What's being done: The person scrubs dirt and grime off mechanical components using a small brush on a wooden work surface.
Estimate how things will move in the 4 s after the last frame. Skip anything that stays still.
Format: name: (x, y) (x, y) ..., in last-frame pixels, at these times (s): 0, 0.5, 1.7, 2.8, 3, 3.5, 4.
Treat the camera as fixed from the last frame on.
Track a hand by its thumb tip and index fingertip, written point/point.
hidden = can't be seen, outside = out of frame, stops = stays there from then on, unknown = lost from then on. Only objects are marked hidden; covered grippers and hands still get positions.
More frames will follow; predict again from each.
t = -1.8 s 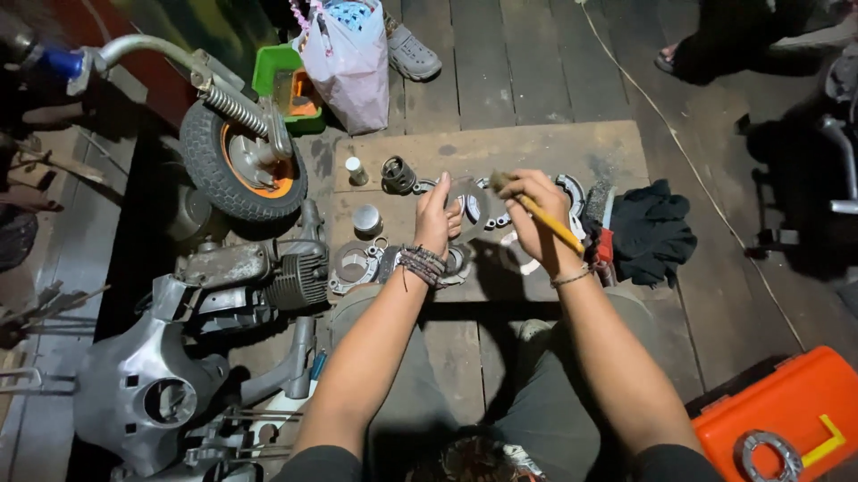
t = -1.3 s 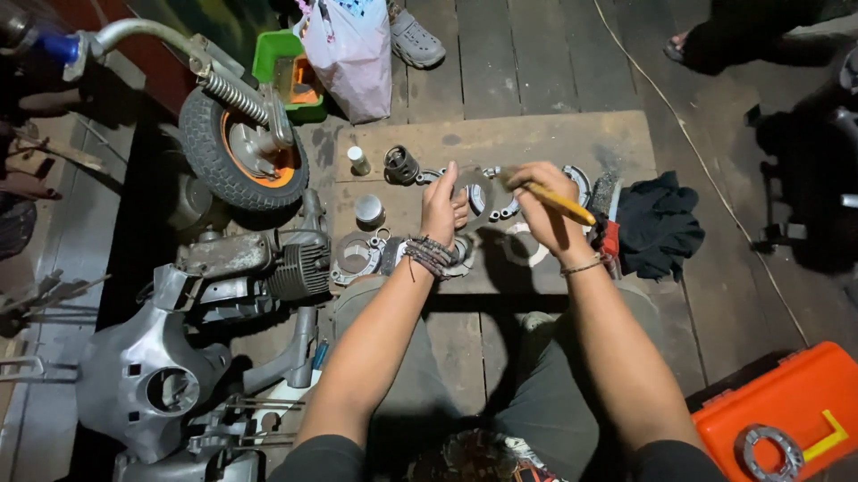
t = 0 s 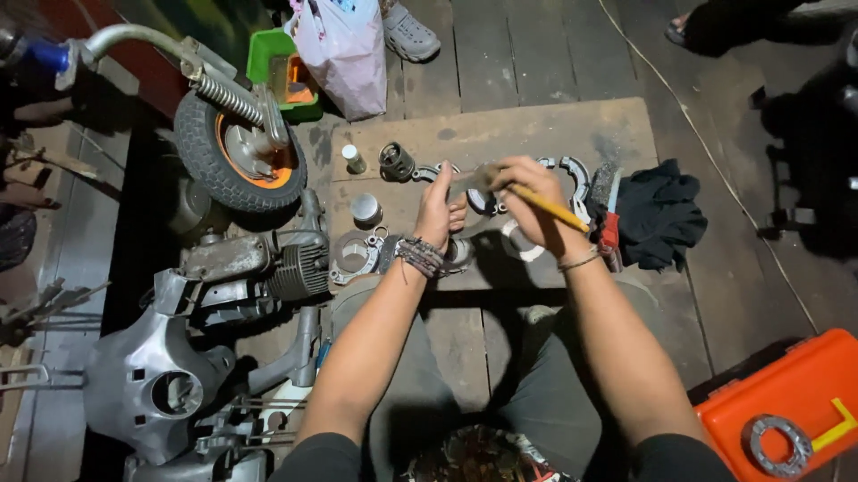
yellow-handled brush: (536, 201) (568, 177) (511, 220) (543, 199) (530, 199) (537, 185) (561, 192)
flat grey metal clutch plate ring: (471, 195) (457, 184) (472, 191) (469, 197) (473, 193) (465, 194) (457, 190)
left hand: (445, 159)/(471, 179) (412, 146)/(461, 154) (461, 174)/(470, 179) (456, 170)/(461, 177) (456, 167)/(461, 171) (447, 167)/(457, 179) (436, 162)/(453, 175)
right hand: (503, 190)/(493, 192) (539, 169)/(530, 164) (483, 202)/(477, 196) (513, 177)/(507, 172) (503, 178)/(496, 174) (515, 164)/(510, 160) (529, 163)/(522, 162)

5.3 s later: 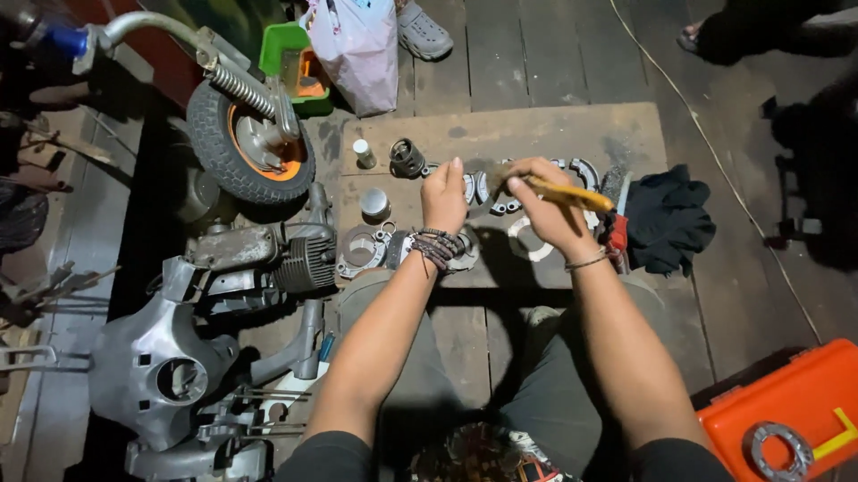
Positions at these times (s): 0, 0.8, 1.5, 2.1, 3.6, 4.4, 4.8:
yellow-handled brush: (551, 189) (546, 206) (559, 189) (577, 187) (578, 181) (576, 182) (569, 189)
flat grey metal clutch plate ring: (472, 187) (472, 189) (479, 188) (466, 180) (498, 192) (485, 186) (500, 188)
left hand: (453, 162)/(463, 186) (448, 163)/(463, 178) (451, 162)/(463, 186) (434, 157)/(446, 178) (474, 177)/(485, 194) (461, 166)/(475, 175) (476, 170)/(485, 180)
right hand: (513, 182)/(507, 179) (502, 196)/(497, 195) (526, 175)/(521, 172) (538, 170)/(533, 166) (544, 158)/(536, 153) (541, 177)/(540, 173) (522, 190)/(527, 199)

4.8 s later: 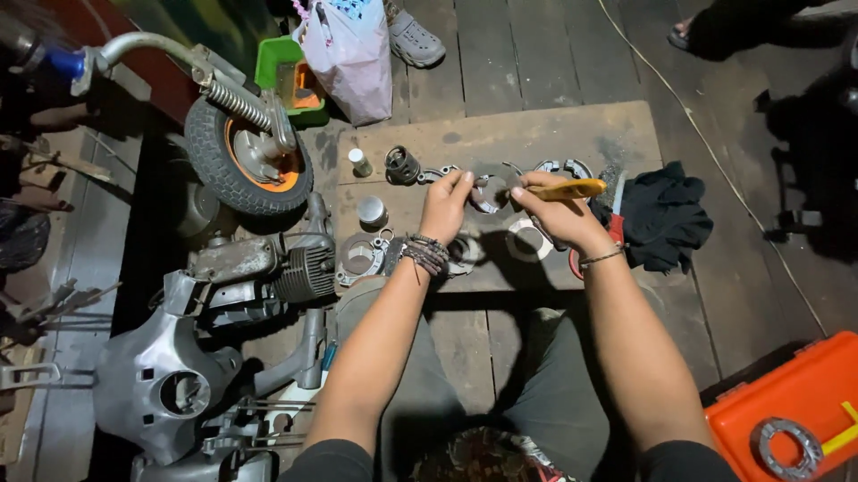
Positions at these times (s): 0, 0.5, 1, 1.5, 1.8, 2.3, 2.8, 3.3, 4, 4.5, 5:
yellow-handled brush: (560, 190) (546, 195) (563, 193) (551, 188) (563, 192) (553, 188) (545, 194) (561, 190) (562, 189) (566, 177) (589, 173)
flat grey metal clutch plate ring: (492, 191) (482, 208) (481, 200) (479, 197) (477, 193) (475, 192) (474, 184) (501, 190) (485, 198) (476, 189) (463, 182)
left hand: (468, 174)/(477, 184) (478, 187)/(475, 198) (465, 179)/(469, 187) (465, 178)/(471, 185) (462, 174)/(470, 183) (460, 173)/(471, 182) (445, 166)/(456, 179) (476, 179)/(489, 195) (465, 177)/(474, 196) (447, 169)/(461, 189) (436, 164)/(455, 179)
right hand: (514, 193)/(519, 202) (516, 182)/(513, 180) (522, 177)/(511, 177) (510, 182)/(503, 180) (512, 189)/(505, 188) (510, 189)/(503, 189) (505, 197)/(504, 192) (518, 198)/(527, 199) (513, 175)/(506, 174) (522, 162)/(516, 159) (546, 155)/(538, 154)

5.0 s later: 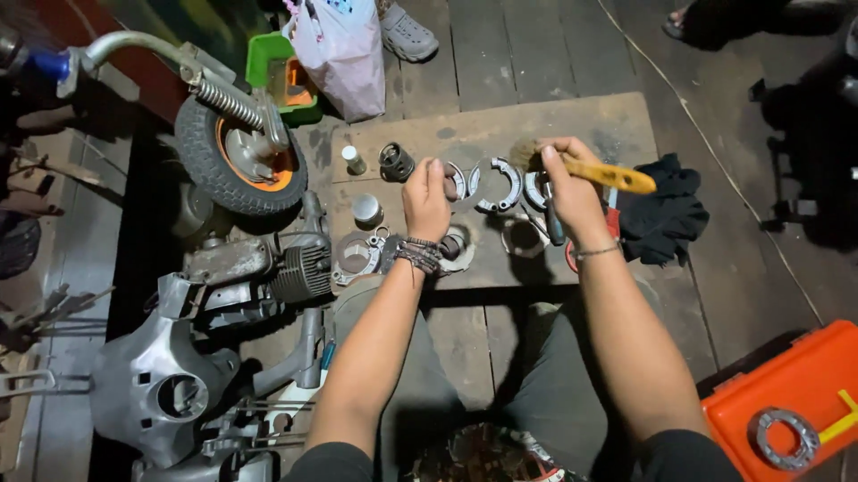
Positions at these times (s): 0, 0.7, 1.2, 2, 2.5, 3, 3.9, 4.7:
yellow-handled brush: (587, 169) (561, 185) (518, 222) (518, 212) (509, 220) (518, 214) (579, 179) (584, 170)
flat grey metal clutch plate ring: (461, 179) (439, 163) (446, 168) (444, 176) (452, 191) (428, 156) (485, 193) (519, 187)
left hand: (433, 162)/(453, 176) (404, 154)/(429, 165) (416, 156)/(433, 167) (423, 155)/(421, 158) (431, 162)/(434, 160) (399, 149)/(420, 158) (470, 172)/(479, 189) (516, 204)/(514, 184)
right hand: (544, 152)/(535, 150) (521, 170)/(515, 169) (477, 204)/(472, 204) (482, 196)/(482, 198) (471, 211)/(471, 213) (489, 209)/(490, 209) (544, 158)/(538, 156) (532, 158)/(529, 161)

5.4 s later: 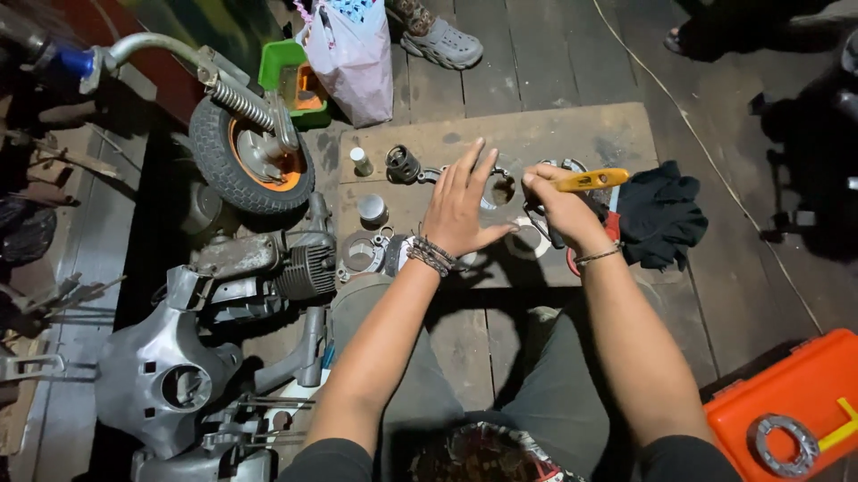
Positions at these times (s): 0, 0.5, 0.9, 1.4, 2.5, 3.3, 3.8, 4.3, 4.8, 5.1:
flat grey metal clutch plate ring: (499, 191) (498, 190) (489, 189) (485, 183) (485, 187) (493, 189) (494, 181) (500, 188) (495, 174) (487, 174)
left hand: (512, 226)/(496, 149) (514, 224)/(500, 151) (498, 220)/(490, 148) (495, 210)/(480, 142) (493, 215)/(482, 146) (499, 225)/(492, 152) (505, 206)/(487, 139) (509, 216)/(498, 147) (518, 216)/(481, 140) (507, 203)/(475, 137)
right hand: (522, 179)/(516, 185) (527, 180)/(522, 184) (538, 172)/(535, 169) (542, 172)/(542, 166) (553, 182)/(533, 175) (542, 188)/(530, 178) (545, 159)/(543, 156) (526, 178)/(530, 175) (520, 178)/(518, 177) (510, 182)/(511, 177)

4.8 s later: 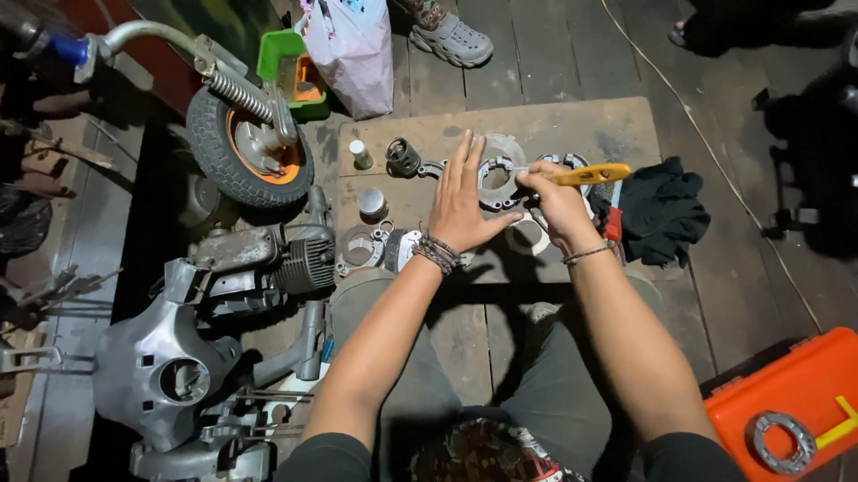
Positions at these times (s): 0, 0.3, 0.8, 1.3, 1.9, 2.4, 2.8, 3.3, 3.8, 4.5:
yellow-handled brush: (576, 177) (565, 178) (566, 178) (584, 179) (593, 171) (587, 169) (579, 173) (563, 177) (566, 187) (602, 172)
flat grey metal clutch plate ring: (496, 170) (488, 170) (481, 170) (484, 174) (486, 177) (500, 185) (497, 180) (489, 177) (486, 181) (482, 185)
left hand: (519, 213)/(483, 136) (508, 199)/(476, 133) (496, 198)/(473, 132) (496, 203)/(481, 141) (501, 207)/(487, 143) (513, 219)/(505, 151) (509, 206)/(490, 138) (514, 211)/(479, 135) (498, 210)/(477, 136) (492, 218)/(485, 145)
right hand: (521, 174)/(519, 173) (511, 179)/(512, 173) (536, 167)/(531, 163) (537, 168)/(530, 162) (554, 160)/(553, 153) (542, 163)/(540, 158) (524, 172)/(523, 175) (517, 171)/(515, 175) (517, 182)/(509, 180) (554, 160)/(546, 156)

